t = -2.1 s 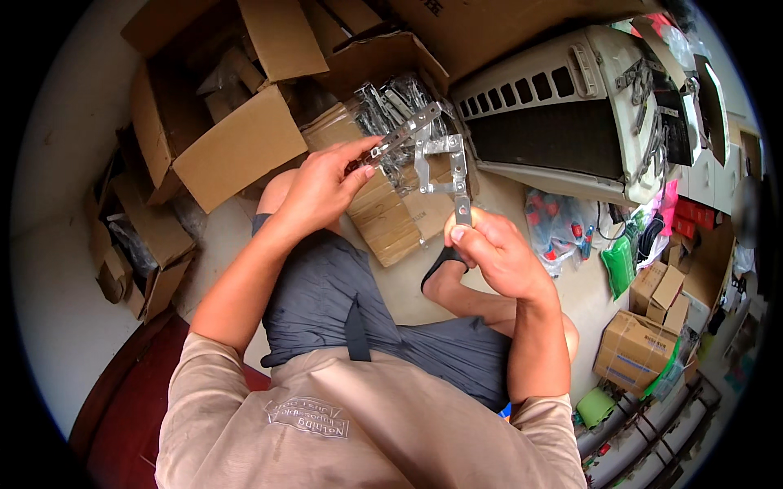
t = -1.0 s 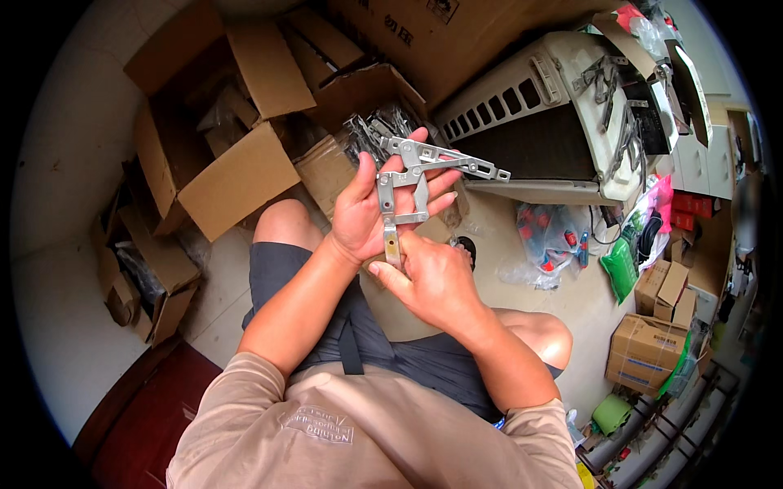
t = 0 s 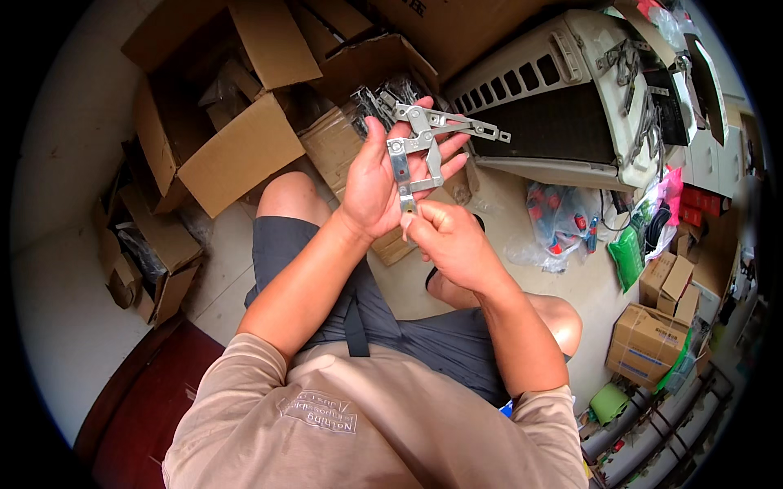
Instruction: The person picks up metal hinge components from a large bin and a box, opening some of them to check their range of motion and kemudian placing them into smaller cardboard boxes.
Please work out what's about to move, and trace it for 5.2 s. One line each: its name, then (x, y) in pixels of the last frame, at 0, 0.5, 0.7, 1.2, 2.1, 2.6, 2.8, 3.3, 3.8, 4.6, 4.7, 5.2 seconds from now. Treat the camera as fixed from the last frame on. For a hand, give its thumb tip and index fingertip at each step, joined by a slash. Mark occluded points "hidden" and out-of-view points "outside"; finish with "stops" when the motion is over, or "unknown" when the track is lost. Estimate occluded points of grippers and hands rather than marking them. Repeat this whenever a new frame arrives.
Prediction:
silver folding hinge with yellow mark: (423, 141) (420, 135) (420, 135) (423, 144) (420, 154) (410, 156) (400, 151) (398, 138) (377, 145) (389, 144) (396, 142) (387, 143)
left hand: (365, 112)/(432, 100) (359, 107)/(431, 95) (359, 107)/(429, 94) (362, 111)/(439, 106) (358, 111)/(439, 121) (341, 119)/(416, 123) (333, 110)/(405, 118) (355, 85)/(402, 102) (342, 112)/(388, 116) (343, 103)/(406, 101) stops
right hand: (406, 218)/(415, 240) (412, 221)/(407, 232) (457, 198)/(444, 202) (502, 166)/(526, 132) (488, 171)/(498, 163) (467, 176)/(479, 170) (452, 180)/(463, 176) (483, 171)/(492, 161) (628, 115)/(644, 115) (629, 94)/(635, 94) (632, 97)/(639, 99) (646, 92)/(654, 84)

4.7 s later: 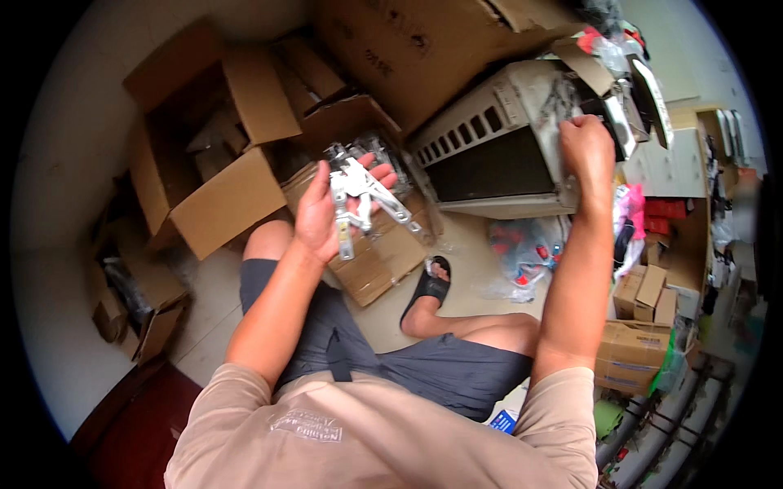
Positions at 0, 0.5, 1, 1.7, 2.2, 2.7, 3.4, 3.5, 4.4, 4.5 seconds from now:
silver folding hinge with yellow mark: (360, 192) (353, 194) (371, 198) (366, 217) (369, 222) (364, 224) (361, 224) (362, 225) (366, 232) (367, 233)
silver folding hinge: (559, 100) (559, 97) (444, 181) (407, 205) (406, 211) (399, 212) (392, 209) (393, 210) (386, 214) (385, 215)
left hand: (319, 160)/(371, 156) (318, 163)/(366, 159) (333, 160)/(387, 161) (331, 167)/(383, 176) (342, 171)/(393, 183) (347, 177)/(387, 190) (345, 175)/(389, 185) (348, 178)/(391, 189) (351, 184)/(388, 199) (351, 184)/(388, 196)
right hand: (566, 124)/(574, 124) (576, 117)/(585, 108) (482, 209)/(485, 179) (444, 227)/(440, 198) (442, 228)/(440, 203) (431, 228)/(431, 201) (391, 261)/(427, 190) (394, 257)/(426, 192) (395, 252)/(406, 205) (396, 252)/(404, 204)

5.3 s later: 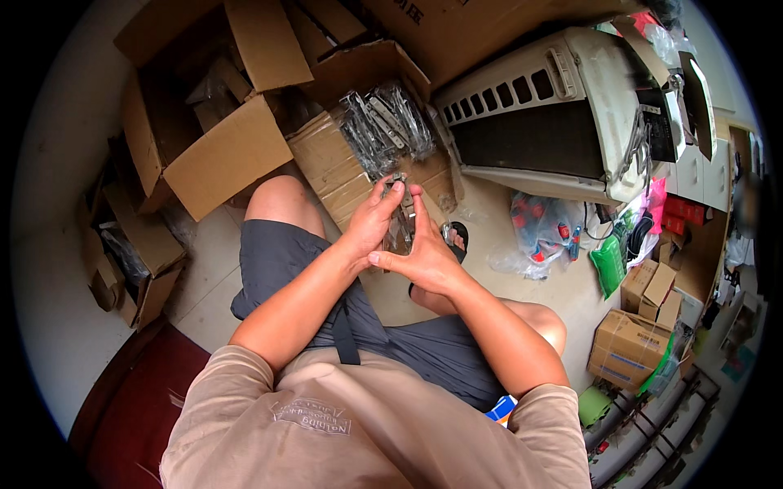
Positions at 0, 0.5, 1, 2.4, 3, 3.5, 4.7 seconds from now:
silver folding hinge with yellow mark: (395, 220) (396, 223) (392, 214) (481, 224) stops
silver folding hinge: (405, 218) (405, 222) (403, 213) (487, 225) (479, 219) stops
silver folding hinge: hidden hidden hidden hidden (341, 183) (341, 183) (380, 167)
open cardboard box of hinges: (373, 141) (373, 141) (373, 141) (377, 156) (364, 166) (368, 157) (372, 146)
left hand: (397, 182)/(410, 178) (401, 188)/(408, 183) (411, 199)/(406, 189) (372, 228)/(360, 214) (352, 258)/(339, 247) (362, 262)/(350, 252) (394, 184)/(404, 182)
right hand: (374, 260)/(420, 193) (380, 260)/(420, 197) (388, 251)/(414, 203) (472, 239)/(480, 239) (472, 234)/(479, 235) (372, 191)/(377, 182) (398, 201)/(411, 198)

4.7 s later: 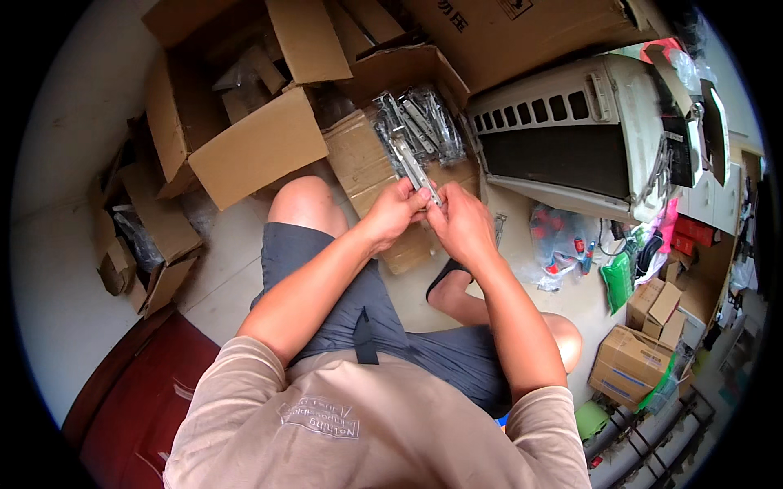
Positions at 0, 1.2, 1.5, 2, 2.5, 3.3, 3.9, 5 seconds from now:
silver folding hinge: (414, 171) (435, 171) (440, 170) (446, 168) (456, 162) (497, 148) (519, 147) (495, 153)
left hand: (427, 189)/(436, 188) (427, 237)/(432, 222) (432, 241)/(443, 219) (441, 244)/(458, 208) (449, 240)/(464, 207) (468, 225)/(481, 188) (490, 224)/(507, 180) (464, 225)/(471, 177)
right hand: (431, 206)/(443, 204) (510, 214)/(511, 218) (530, 198)/(511, 198) (530, 195)/(514, 196) (541, 195)/(528, 201) (579, 178)/(564, 182) (585, 185)/(571, 189) (557, 184)/(537, 187)

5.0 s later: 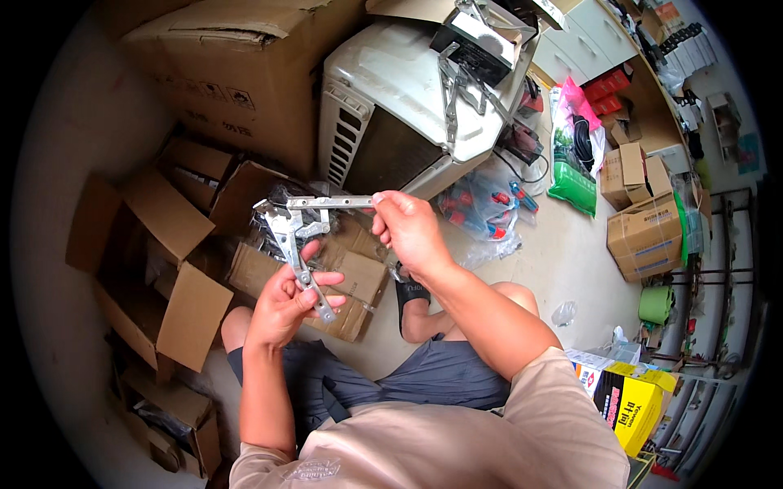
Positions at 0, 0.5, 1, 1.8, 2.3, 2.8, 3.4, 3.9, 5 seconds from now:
silver folding hinge: (295, 227) (313, 240) (328, 224) (296, 288) stops
left hand: (317, 291)/(315, 247) (334, 282)/(330, 255) (344, 289)/(330, 284) (334, 327)/(320, 326) (333, 323)/(321, 325) (332, 319)/(324, 323) stops
right hand: (377, 196)/(369, 211) (360, 226)/(353, 237) (378, 206)/(377, 220) (316, 282)/(317, 290) (325, 271)/(328, 264) (316, 278)/(320, 272) (309, 264)/(306, 270) (311, 264)/(307, 268) (310, 225)/(308, 211)

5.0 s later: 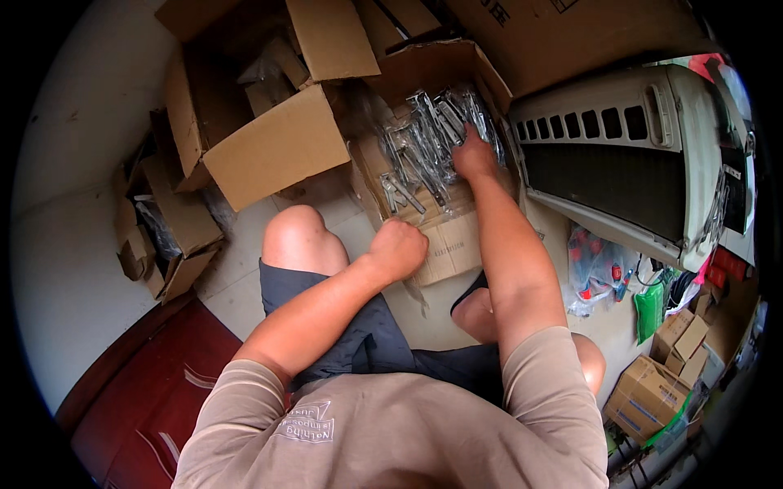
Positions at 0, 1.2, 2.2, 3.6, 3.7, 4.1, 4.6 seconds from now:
clear plastic bag of hinges: (480, 126) (473, 132) (479, 135) (468, 136) stops
left hand: (424, 256)/(407, 253) (431, 242)/(424, 238) (446, 151)/(452, 148) (442, 147)/(438, 136) (442, 147)/(439, 138) (431, 147)/(426, 145) (440, 154)/(432, 150)
right hand: (462, 149)/(467, 134) (478, 150)/(476, 152) (475, 180)/(476, 170) (474, 183)/(483, 165) (474, 183)/(484, 166) (477, 181)/(488, 165) (469, 192)/(476, 181)

